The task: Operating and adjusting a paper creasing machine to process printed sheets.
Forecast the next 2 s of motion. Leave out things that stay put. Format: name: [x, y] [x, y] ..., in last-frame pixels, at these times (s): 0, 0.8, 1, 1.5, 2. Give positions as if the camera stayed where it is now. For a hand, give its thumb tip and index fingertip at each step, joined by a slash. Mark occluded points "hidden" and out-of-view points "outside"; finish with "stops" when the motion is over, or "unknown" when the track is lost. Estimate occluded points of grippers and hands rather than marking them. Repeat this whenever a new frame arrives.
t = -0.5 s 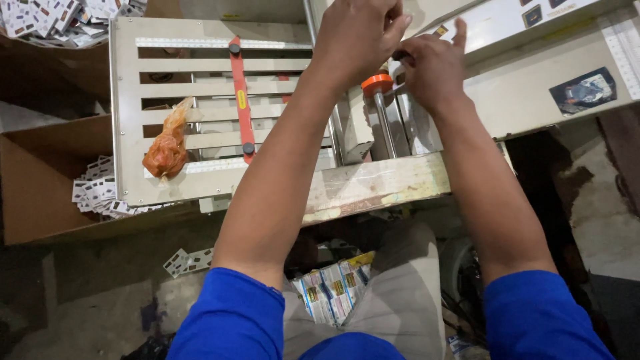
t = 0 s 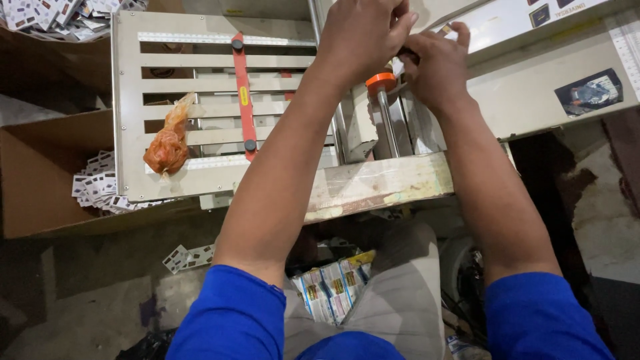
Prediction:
white printed sheet: [510, 21] [520, 18] [529, 11] [501, 12] [519, 8]
right hand: [410, 55]/[400, 53] [399, 64]/[393, 63] [399, 64]/[389, 62] [393, 59]/[393, 62] [397, 64]/[388, 56]

